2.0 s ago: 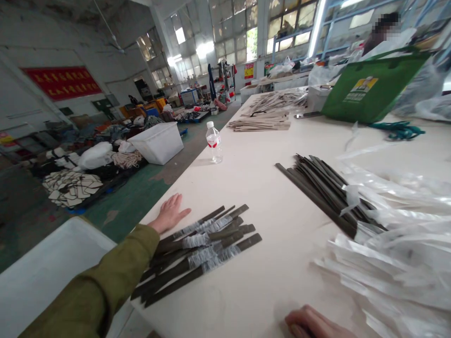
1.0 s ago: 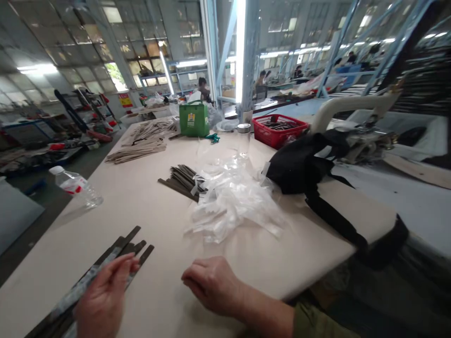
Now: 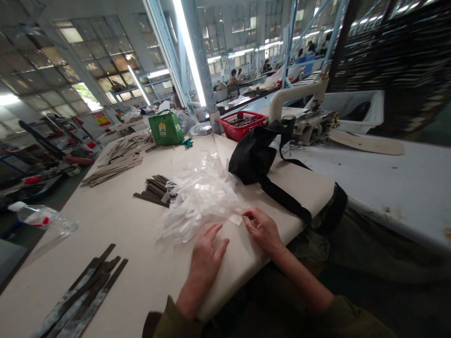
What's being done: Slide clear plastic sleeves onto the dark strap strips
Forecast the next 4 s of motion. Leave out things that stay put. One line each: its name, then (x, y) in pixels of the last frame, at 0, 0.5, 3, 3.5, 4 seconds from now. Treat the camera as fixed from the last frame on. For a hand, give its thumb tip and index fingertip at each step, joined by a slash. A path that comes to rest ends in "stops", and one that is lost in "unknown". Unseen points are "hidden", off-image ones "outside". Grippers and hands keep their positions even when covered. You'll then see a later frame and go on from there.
bundle of dark strap strips: (161, 188) (161, 188) (155, 192) (118, 126) (175, 238)
clear plastic sleeve: (233, 217) (230, 219) hidden hidden (151, 256)
left hand: (227, 240)/(224, 226) (222, 228)/(225, 224) unknown
right hand: (245, 217)/(244, 219) (246, 220)/(244, 224) (156, 197)/(158, 192) (113, 128)/(117, 134) (178, 248)/(181, 244)

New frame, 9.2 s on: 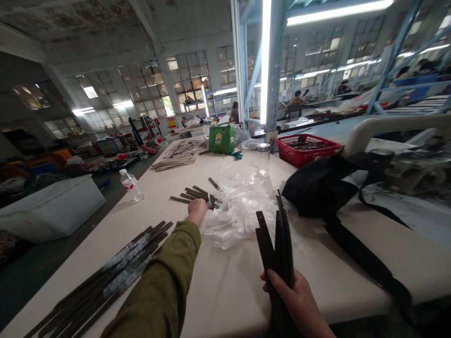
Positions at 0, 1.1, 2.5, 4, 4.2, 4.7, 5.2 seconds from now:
bundle of dark strap strips: (280, 272) (247, 289) (246, 297) stops
dark strap strip: hidden (242, 306) (241, 317) stops
clear plastic sleeve: (210, 212) (192, 254) (190, 254) (186, 257) (185, 258) (183, 257) (187, 261)
left hand: (211, 205)/(208, 207) (202, 261)/(202, 261) (198, 265)/(199, 267) (197, 266)/(200, 266) (199, 268)/(202, 270) (198, 270)/(202, 270) (201, 272)/(206, 276)
right hand: (269, 266)/(266, 275) (240, 306)/(241, 303) (236, 316)/(238, 315) (239, 319)/(239, 317) (241, 322)/(241, 320) (239, 321)/(241, 318) (237, 317)/(238, 316)

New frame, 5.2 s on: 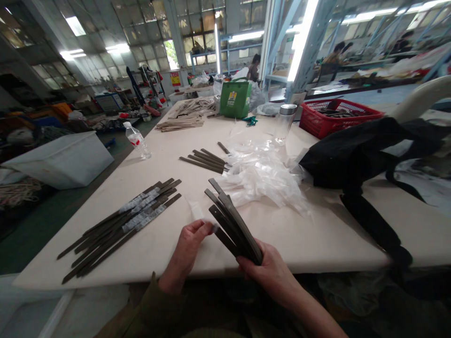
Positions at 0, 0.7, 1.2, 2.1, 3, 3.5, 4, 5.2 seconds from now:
bundle of dark strap strips: (250, 248) (252, 248) (250, 254) (252, 242) (249, 246) (266, 236) (278, 237) (244, 214)
dark strap strip: (245, 261) (246, 261) (233, 255) (231, 242) (229, 248) (175, 228) (134, 229) hidden
dark strap strip: hidden hidden hidden hidden (241, 250) (258, 239) (267, 237) (232, 214)
clear plastic sleeve: (198, 213) (199, 212) (196, 218) (226, 234) (224, 240) (170, 213) (157, 212) hidden
left hand: (211, 223)/(215, 226) (210, 223)/(213, 224) (204, 218)/(205, 219) (217, 219)/(220, 220) (207, 220)/(211, 222) (169, 199)/(174, 197) (169, 191)/(167, 185) (193, 195)/(200, 189)
right hand: (242, 259)/(243, 258) (243, 260)/(244, 259) (241, 264)/(241, 265) (239, 251)/(241, 257) (235, 255)/(241, 264) (249, 240)/(248, 249) (263, 232)/(256, 238) (225, 217)/(217, 205)

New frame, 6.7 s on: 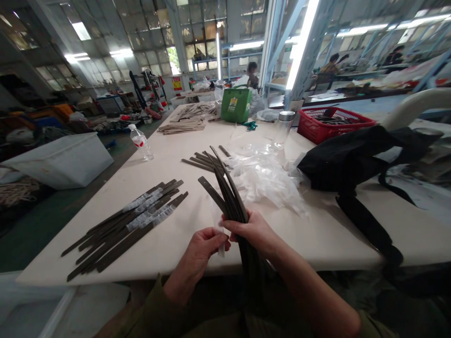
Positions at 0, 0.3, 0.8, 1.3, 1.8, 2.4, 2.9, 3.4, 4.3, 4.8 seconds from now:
bundle of dark strap strips: (241, 223) (238, 218) (236, 220) (249, 223) (278, 237) (270, 237) (275, 237) (269, 238) (256, 231) (250, 231)
dark strap strip: (233, 218) (231, 218) (230, 221) (239, 221) (266, 242) (261, 242) (265, 238) (260, 242) (244, 233) (238, 234)
clear plastic sleeve: (221, 240) (222, 246) (228, 252) (229, 254) (185, 200) (193, 199) (190, 197) (196, 197) (217, 206) (230, 227)
left hand: (228, 235)/(228, 240) (222, 230)/(230, 244) (231, 255)/(232, 250) (230, 244)/(234, 254) (204, 204)/(206, 205) (213, 210)/(216, 211) (206, 202)/(205, 208) (212, 205)/(213, 209) (227, 214)/(229, 211) (231, 221)/(236, 224)
right hand: (222, 225)/(223, 220) (225, 227)/(223, 220) (227, 231)/(223, 224) (237, 226)/(236, 222) (263, 244)/(267, 253) (258, 241)/(261, 246) (265, 240)/(268, 244) (260, 244)/(263, 249) (246, 235)/(246, 240) (241, 240)/(239, 238)

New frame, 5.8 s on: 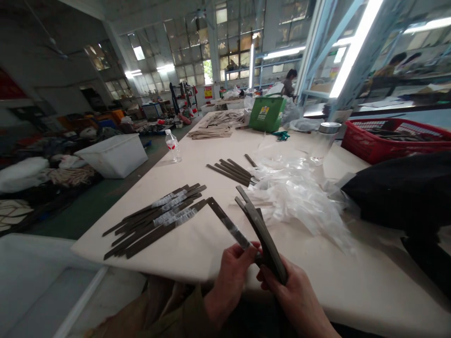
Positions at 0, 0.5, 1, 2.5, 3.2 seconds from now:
bundle of dark strap strips: (273, 258) (330, 255) (326, 260) (272, 242) (293, 269)
dark strap strip: (248, 247) (169, 186) hidden hidden hidden
clear plastic sleeve: (240, 238) (172, 178) hidden hidden hidden
clear plastic sleeve: hidden hidden hidden (250, 258) (218, 218)
left hand: (254, 246)/(259, 248) (178, 187)/(177, 183) (225, 207)/(225, 199) (257, 263)/(259, 263) (220, 214)/(222, 216)
right hand: (259, 264)/(256, 256) (309, 247)/(303, 246) (309, 247)/(301, 246) (255, 241)/(256, 230) (275, 269)/(278, 278)

